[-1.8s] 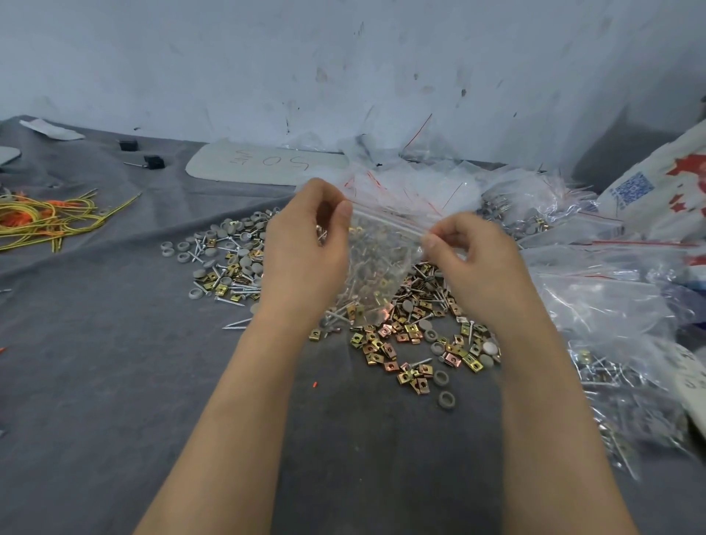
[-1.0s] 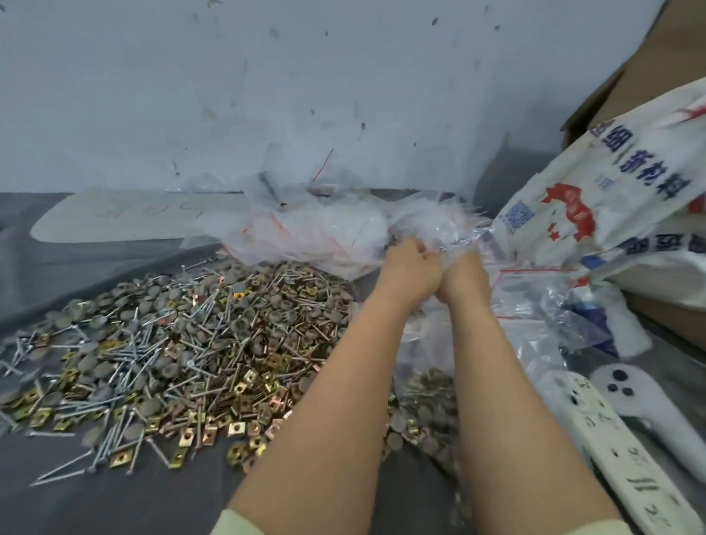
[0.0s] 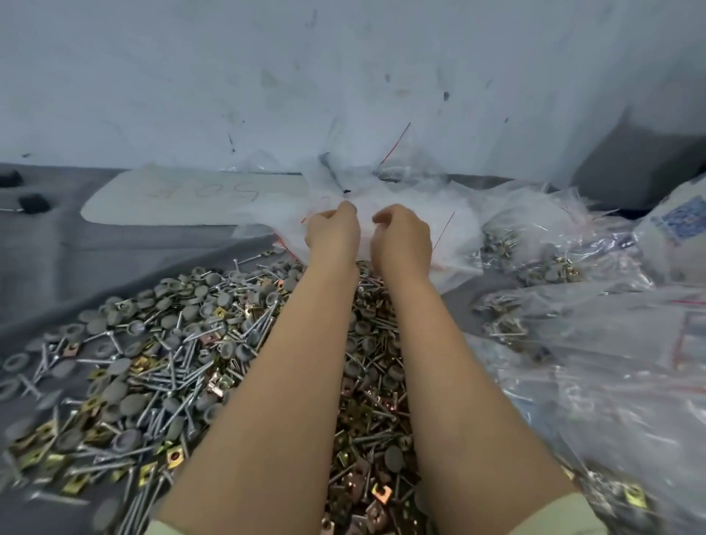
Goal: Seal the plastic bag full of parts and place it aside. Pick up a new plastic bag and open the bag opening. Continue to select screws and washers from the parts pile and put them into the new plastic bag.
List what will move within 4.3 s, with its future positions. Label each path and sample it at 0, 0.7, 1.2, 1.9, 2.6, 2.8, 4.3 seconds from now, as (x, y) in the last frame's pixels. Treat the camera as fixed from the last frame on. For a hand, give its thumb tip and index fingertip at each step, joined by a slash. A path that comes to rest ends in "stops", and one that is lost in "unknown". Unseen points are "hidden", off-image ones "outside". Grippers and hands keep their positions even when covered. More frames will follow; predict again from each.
clear zip bag: (366, 226) (236, 391) (188, 397) (201, 418) outside outside outside
left hand: (346, 214)/(344, 216) (202, 434)/(209, 446) (229, 445)/(253, 447) (193, 449)/(196, 477) outside/(252, 410) outside/(238, 417) outside/(222, 417)
right hand: (390, 229)/(378, 217) (225, 440)/(207, 445) (231, 438)/(206, 434) (306, 417)/(294, 454) (227, 516)/outside (233, 501)/(228, 534) (384, 449)/(399, 448)

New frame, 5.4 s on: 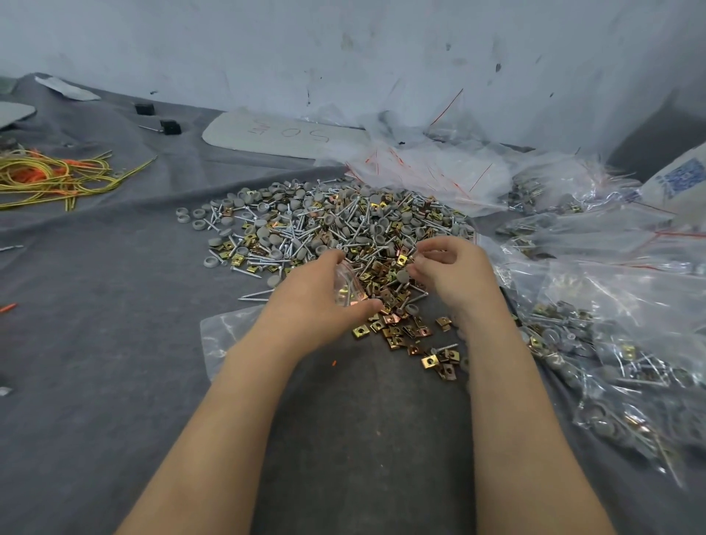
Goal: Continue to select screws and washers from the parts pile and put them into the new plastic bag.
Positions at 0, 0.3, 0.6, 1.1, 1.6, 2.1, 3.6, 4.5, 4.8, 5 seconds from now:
clear zip bag: (276, 325) (280, 328) (294, 335) (296, 338) (295, 338) (287, 320) (314, 266) (288, 298) (286, 298) (291, 302)
left hand: (384, 300)/(345, 244) (394, 314)/(354, 251) (393, 295)/(363, 230) (377, 265)/(363, 266) (398, 295)/(367, 239) (392, 313)/(351, 231) (351, 199)/(312, 181) (377, 274)/(348, 216) (378, 276)/(345, 217) (384, 281)/(350, 222)
right hand: (416, 259)/(414, 248) (397, 259)/(392, 245) (377, 269)/(377, 261) (385, 261)/(385, 261) (371, 258)/(373, 254) (377, 257)/(386, 261) (375, 270)/(371, 271) (368, 247)/(360, 250) (378, 303)/(390, 306) (384, 285)/(391, 291)

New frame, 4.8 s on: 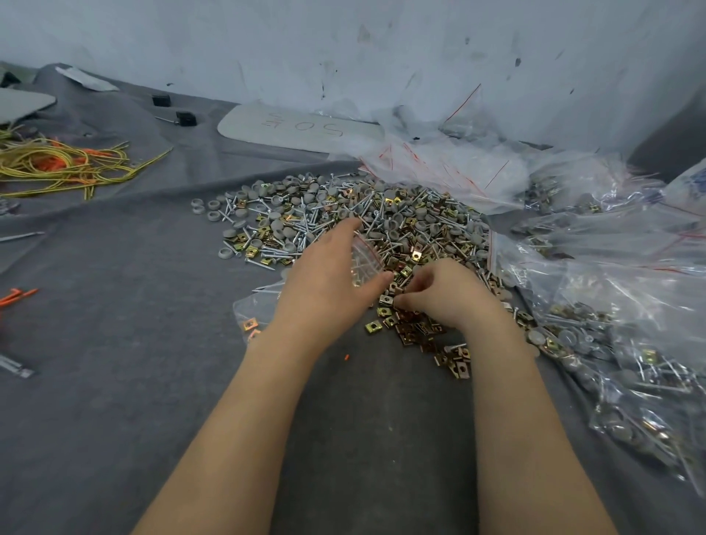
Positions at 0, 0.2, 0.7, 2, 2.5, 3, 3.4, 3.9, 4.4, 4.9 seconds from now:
clear zip bag: (300, 291) (305, 295) (309, 313) (306, 299) (305, 298) (305, 303) (303, 324) (304, 325) (306, 321) (302, 295)
copper-colored square clip nut: (249, 324) (253, 324) (263, 340) (258, 335) (256, 334) (256, 335) (257, 335) (259, 335) (262, 336) (256, 336)
left hand: (393, 272)/(361, 211) (399, 277)/(366, 217) (408, 288)/(380, 228) (401, 280)/(366, 218) (400, 280)/(362, 218) (400, 282)/(365, 224) (402, 297)/(373, 228) (400, 294)/(374, 229) (405, 294)/(374, 229) (392, 270)/(354, 209)
right hand: (391, 299)/(403, 302) (398, 281)/(405, 287) (408, 246)/(402, 242) (393, 246)/(395, 243) (393, 289)/(402, 289) (404, 261)/(401, 258) (407, 260)/(399, 253) (404, 262)/(400, 254) (405, 255)/(402, 248) (390, 274)/(394, 276)

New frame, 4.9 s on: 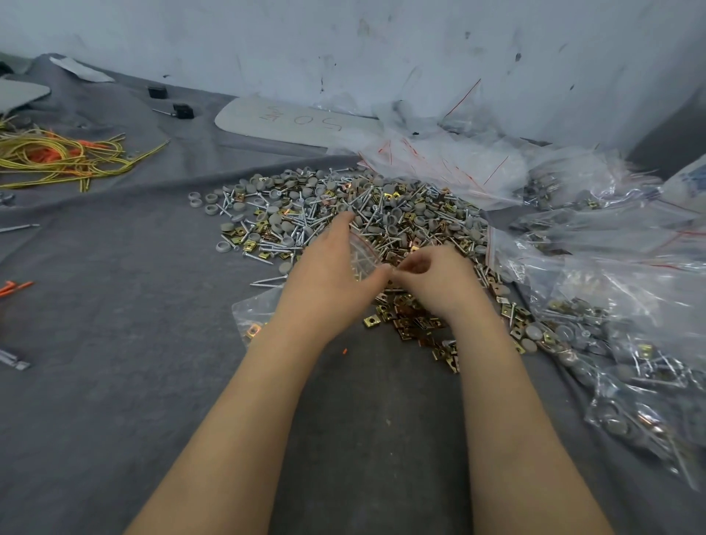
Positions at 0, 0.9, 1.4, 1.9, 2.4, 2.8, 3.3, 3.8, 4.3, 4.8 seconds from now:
left hand: (391, 265)/(353, 203) (384, 256)/(345, 198) (396, 275)/(360, 213) (398, 274)/(360, 210) (399, 276)/(360, 211) (401, 283)/(368, 215) (403, 283)/(370, 217) (402, 285)/(370, 218) (404, 285)/(370, 217) (400, 280)/(364, 216)
right hand: (389, 269)/(393, 270) (387, 296)/(385, 294) (400, 232)/(412, 229) (408, 284)/(403, 275) (404, 251)/(407, 251) (407, 234)/(405, 233) (411, 243)/(417, 246) (431, 240)/(426, 234) (428, 236)/(426, 231) (409, 230)/(401, 232)

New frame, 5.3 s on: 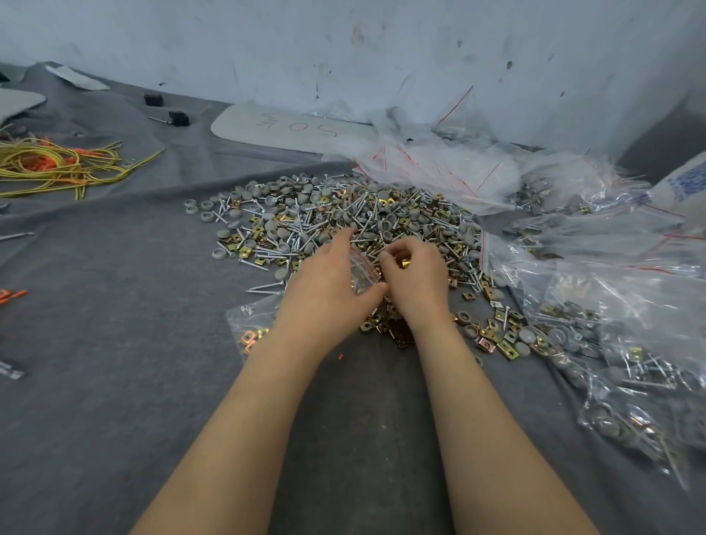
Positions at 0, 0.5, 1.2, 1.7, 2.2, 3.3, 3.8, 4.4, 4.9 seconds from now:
clear zip bag: (296, 302) (295, 302) (296, 302) (295, 302) (295, 302) (270, 311) (291, 324) (290, 307) (291, 305)
copper-colored square clip nut: (248, 338) (248, 338) (248, 338) (247, 338) (247, 338) hidden (230, 345) (237, 342) (238, 341)
left hand: (386, 282)/(353, 220) (384, 281)/(345, 220) (385, 281)/(346, 220) (383, 281)/(344, 221) (384, 281)/(345, 220) (347, 250)/(316, 209) (392, 333)/(354, 238) (382, 294)/(348, 256) (382, 292)/(345, 235)
right hand: (382, 250)/(383, 252) (386, 250)/(385, 255) (399, 256)/(395, 256) (393, 247)/(385, 244) (403, 241)/(401, 248) (347, 240)/(356, 229) (440, 257)/(421, 232) (416, 259)/(415, 255) (374, 247)/(366, 248)

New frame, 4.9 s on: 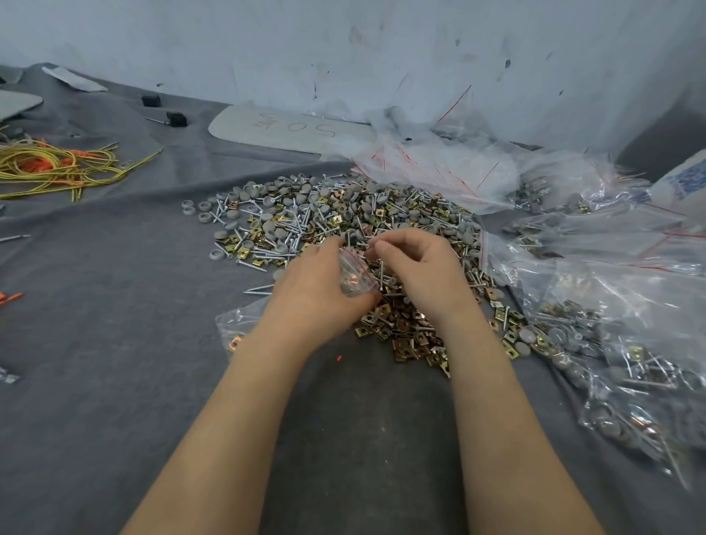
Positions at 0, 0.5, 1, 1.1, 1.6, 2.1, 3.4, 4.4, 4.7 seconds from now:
right hand: (373, 248)/(365, 248) (387, 248)/(394, 245) (389, 257)/(391, 254) (383, 259)/(383, 255) (380, 262)/(377, 255) (373, 244)/(369, 238) (389, 293)/(397, 289) (392, 255)/(393, 256) (365, 242)/(361, 253)

